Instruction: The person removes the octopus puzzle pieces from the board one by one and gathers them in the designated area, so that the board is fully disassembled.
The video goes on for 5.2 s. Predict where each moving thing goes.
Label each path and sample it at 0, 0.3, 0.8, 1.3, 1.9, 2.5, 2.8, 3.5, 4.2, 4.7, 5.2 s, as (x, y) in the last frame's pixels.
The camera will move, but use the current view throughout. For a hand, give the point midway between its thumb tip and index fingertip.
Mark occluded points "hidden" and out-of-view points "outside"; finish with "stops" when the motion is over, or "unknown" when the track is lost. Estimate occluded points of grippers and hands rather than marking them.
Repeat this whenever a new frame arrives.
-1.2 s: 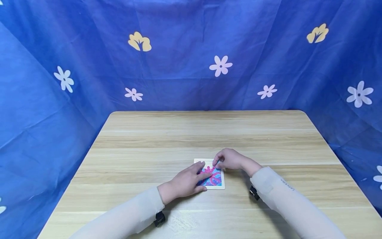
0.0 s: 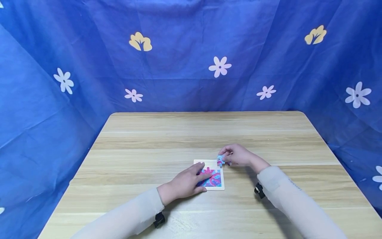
light blue and pink corner puzzle piece: (221, 161) (228, 159) (238, 158) (245, 159) (252, 160) stops
right hand: (211, 158) (217, 156) (228, 154) (236, 155) (243, 158) (245, 160) (245, 160) (242, 156) (227, 155) (214, 157) (203, 161)

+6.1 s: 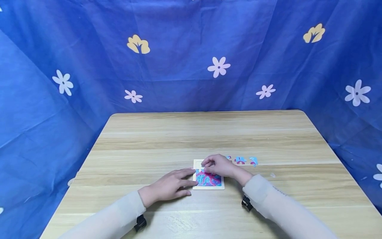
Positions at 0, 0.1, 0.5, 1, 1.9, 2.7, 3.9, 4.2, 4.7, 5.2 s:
blue and pink edge puzzle piece: (201, 173) (201, 173) (201, 173) (201, 173) (201, 171) (203, 166) (225, 169) (227, 171) (230, 172) (230, 172)
right hand: (193, 169) (193, 170) (192, 172) (192, 172) (192, 170) (196, 164) (216, 166) (219, 169) (222, 170) (223, 170)

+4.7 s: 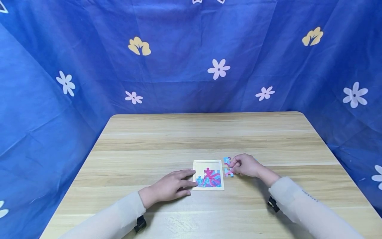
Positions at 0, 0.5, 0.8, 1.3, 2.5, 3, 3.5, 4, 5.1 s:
right hand: (222, 171) (223, 171) (223, 170) (221, 168) (201, 170) (199, 171) (200, 171) (200, 170) (204, 164)

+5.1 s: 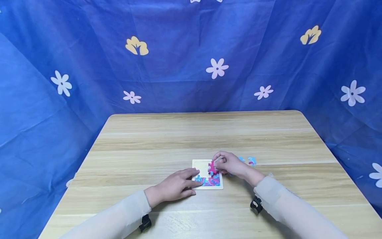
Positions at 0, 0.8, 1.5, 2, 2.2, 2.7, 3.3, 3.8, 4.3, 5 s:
pink octopus center puzzle piece: (213, 169) (227, 168) (238, 172) (240, 172) stops
right hand: (204, 164) (219, 164) (229, 168) (231, 169) (233, 170) (233, 170) (227, 169) (218, 169) (208, 168) (204, 171)

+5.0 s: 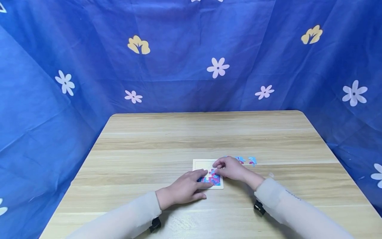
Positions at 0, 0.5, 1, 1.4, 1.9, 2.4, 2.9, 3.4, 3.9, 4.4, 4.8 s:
blue edge puzzle piece with pink tentacles: (214, 173) (215, 172) (214, 173) (214, 170) (221, 165) (231, 166) (242, 166) (251, 171) (256, 174) stops
right hand: (204, 170) (204, 172) (204, 171) (204, 167) (210, 162) (220, 161) (232, 165) (240, 168) (245, 172) stops

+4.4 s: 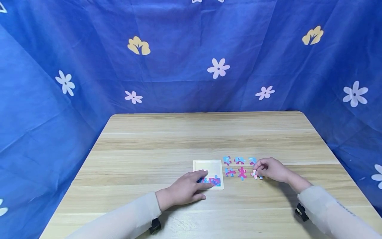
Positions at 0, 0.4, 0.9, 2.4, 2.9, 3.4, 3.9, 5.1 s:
right hand: (246, 174) (247, 173) (247, 172) (212, 172) (199, 176) (193, 179) (192, 180) (190, 180)

